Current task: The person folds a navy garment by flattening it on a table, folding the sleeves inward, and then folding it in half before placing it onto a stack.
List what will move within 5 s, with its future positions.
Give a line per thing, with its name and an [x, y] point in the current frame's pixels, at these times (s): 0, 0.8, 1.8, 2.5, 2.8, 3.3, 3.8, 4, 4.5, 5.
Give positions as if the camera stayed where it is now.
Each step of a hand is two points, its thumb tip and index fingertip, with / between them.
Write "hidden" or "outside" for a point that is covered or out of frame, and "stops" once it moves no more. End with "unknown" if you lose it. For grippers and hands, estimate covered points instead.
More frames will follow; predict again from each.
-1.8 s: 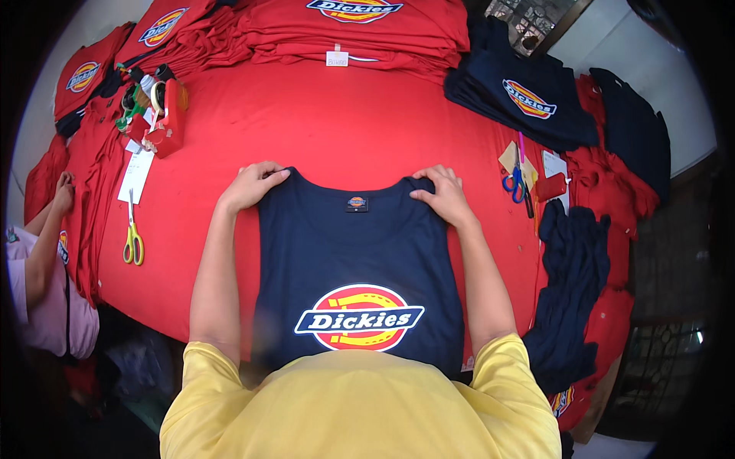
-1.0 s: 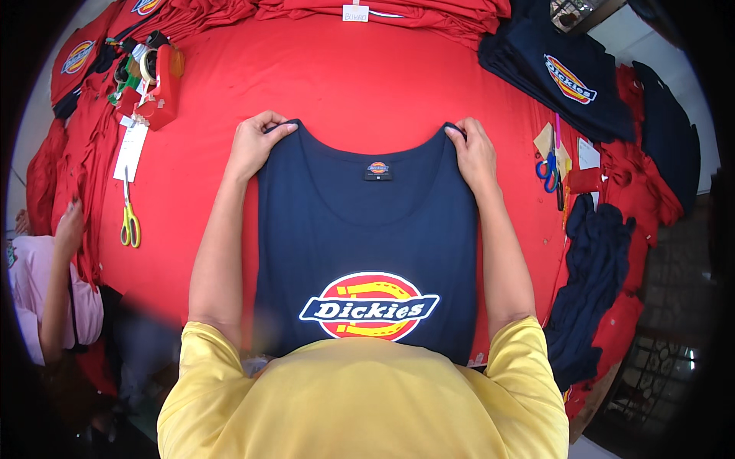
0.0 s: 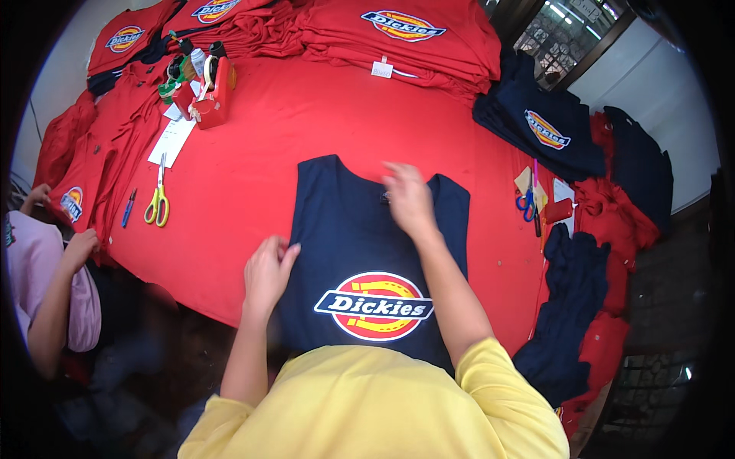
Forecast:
navy Dickies tank top: [374, 281] [380, 280] [385, 293] [383, 297] [385, 294] [381, 301] [385, 298] stops
left hand: [297, 248]/[283, 247] [323, 156]/[345, 166] [399, 302]/[406, 285] [399, 314]/[407, 278] [378, 278]/[390, 273] [371, 286]/[377, 292] [377, 291]/[376, 295] [350, 266]/[377, 270] [364, 280]/[373, 274] [354, 277]/[358, 246]
right hand: [391, 181]/[392, 168] [490, 178]/[452, 178] [395, 335]/[390, 287] [416, 325]/[399, 274] [422, 247]/[407, 249] [401, 253]/[392, 255] [416, 240]/[408, 243] [413, 236]/[400, 236] [414, 234]/[404, 234] [413, 244]/[405, 232]

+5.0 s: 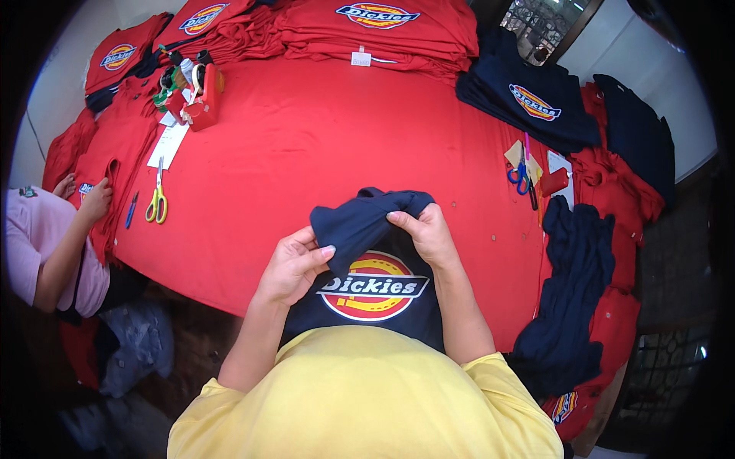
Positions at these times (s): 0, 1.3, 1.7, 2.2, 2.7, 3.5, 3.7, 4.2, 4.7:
navy Dickies tank top: [370, 270] [366, 256] [365, 265] [367, 271] [362, 288] [366, 245] stops
left hand: [332, 252]/[337, 223] [384, 281]/[384, 237] [380, 313]/[393, 252] [290, 215]/[327, 209] [241, 240]/[250, 236] [286, 190]/[278, 177] [272, 202]/[268, 199] [333, 279]/[344, 267] [303, 258]/[312, 240]
right hand: [390, 216]/[382, 206] [383, 293]/[373, 243] [390, 319]/[370, 249] [444, 238]/[404, 232] [505, 248]/[486, 240] [456, 220]/[467, 214] [472, 232]/[478, 232] [363, 255]/[353, 239] [425, 238]/[412, 221]

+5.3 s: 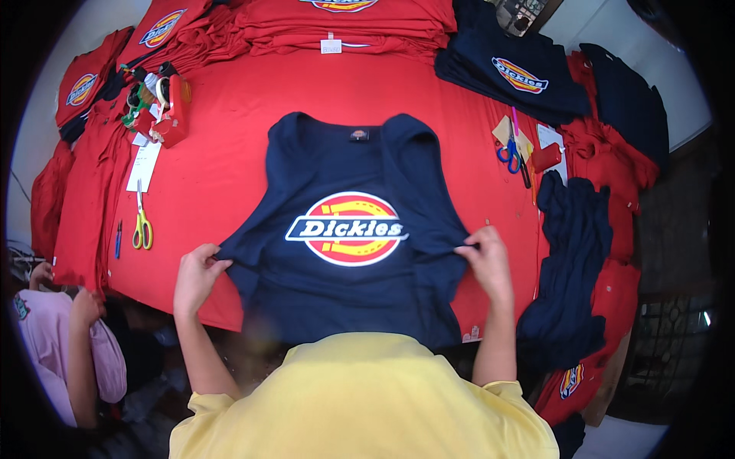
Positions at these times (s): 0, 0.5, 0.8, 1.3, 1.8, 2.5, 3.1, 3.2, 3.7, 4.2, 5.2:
navy Dickies tank top: [348, 252] [353, 125] [351, 147] [356, 151] [353, 156] [348, 162] [344, 168] [345, 163] [350, 153] [361, 155] [360, 90]
left hand: [225, 264]/[219, 257] [230, 75]/[208, 51] [272, 243]/[258, 212] [232, 256]/[230, 241] [232, 232]/[229, 239] [237, 264]/[236, 259] [250, 281]/[252, 260] [249, 274]/[245, 256] [254, 235]/[246, 235] [392, 242]/[381, 231] [93, 168]/[99, 161]
right hand: [461, 250]/[471, 242] [498, 88]/[509, 78] [448, 217]/[458, 204] [480, 233]/[485, 229] [481, 217]/[482, 229] [490, 241]/[487, 239] [491, 237]/[490, 230] [495, 212]/[493, 211] [487, 189]/[487, 188] [395, 232]/[398, 228] [608, 203]/[611, 207]

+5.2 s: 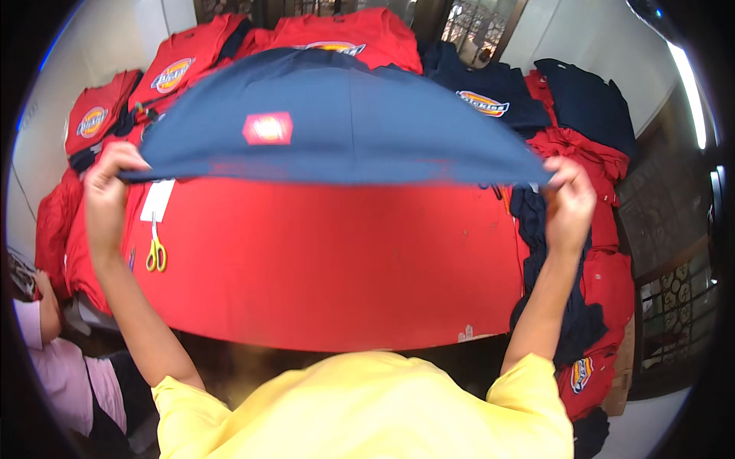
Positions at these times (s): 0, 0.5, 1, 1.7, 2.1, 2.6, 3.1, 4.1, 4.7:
navy Dickies tank top: [342, 120] [344, 229] [344, 238] [347, 225] [344, 214] [338, 222] [272, 234] [332, 226] [335, 234]
left hand: [130, 178]/[138, 172] [343, 291]/[347, 269] [333, 306]/[333, 284] [343, 215]/[344, 197] [348, 184]/[350, 168] [303, 253]/[289, 228] [163, 328]/[155, 322] [303, 287]/[307, 263] [317, 261]/[315, 239]
right hand: [556, 181]/[557, 181] [372, 287]/[363, 272] [391, 301]/[385, 279] [371, 219]/[361, 203] [370, 193]/[361, 177] [369, 184]/[362, 171] [237, 134]/[236, 133] [348, 290]/[335, 270] [347, 264]/[338, 244]

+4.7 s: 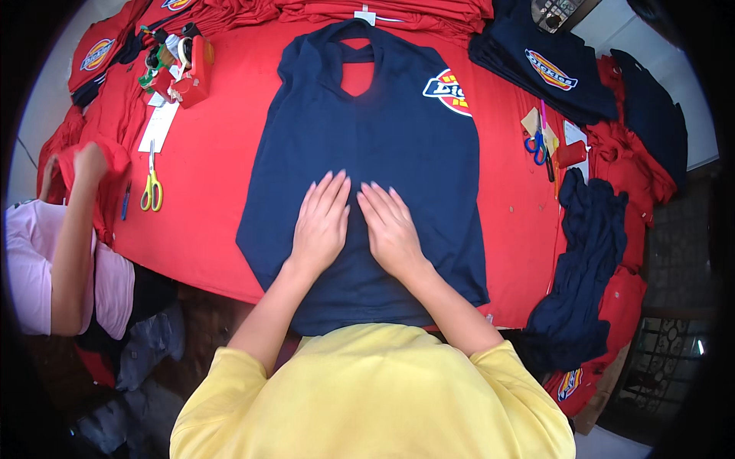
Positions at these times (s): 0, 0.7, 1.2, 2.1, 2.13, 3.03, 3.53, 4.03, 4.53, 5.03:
navy Dickies tank top: [367, 184] [361, 163] [363, 160] [366, 173] [367, 171] [375, 171] [392, 164] [596, 324] [535, 89] [411, 196]
left hand: [340, 212]/[343, 186] [338, 140]/[338, 120] [345, 122]/[337, 95] unknown
right hand: [376, 221]/[369, 197] [374, 148]/[366, 130] [368, 122]/[366, 103] [368, 309]/[366, 296] [368, 310]/[367, 298] [388, 290]/[392, 284] [460, 250]/[454, 240] [694, 252]/[694, 251] [668, 260]/[662, 254] [523, 197]/[522, 200]

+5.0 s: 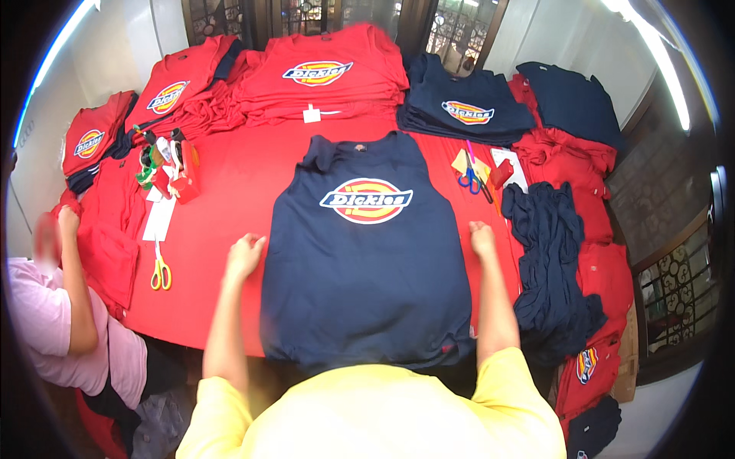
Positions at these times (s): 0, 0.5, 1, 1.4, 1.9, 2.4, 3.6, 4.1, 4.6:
navy Dickies tank top: [367, 252] [358, 300] [382, 167] [371, 249] stops
black-handled thread snips: [486, 192] [486, 192] [486, 192] [486, 192] [476, 185] [416, 97] [412, 83] stops
left hand: [256, 244]/[249, 248] [196, 243]/[198, 243] [214, 185]/[205, 171] [270, 281]/[266, 275] [370, 255]/[365, 230] stops
right hand: [462, 223]/[463, 226] [532, 237]/[529, 218] [528, 197]/[527, 193] [480, 246]/[478, 247] [478, 190]/[478, 187] [414, 102]/[419, 96] [410, 88]/[415, 87] stops

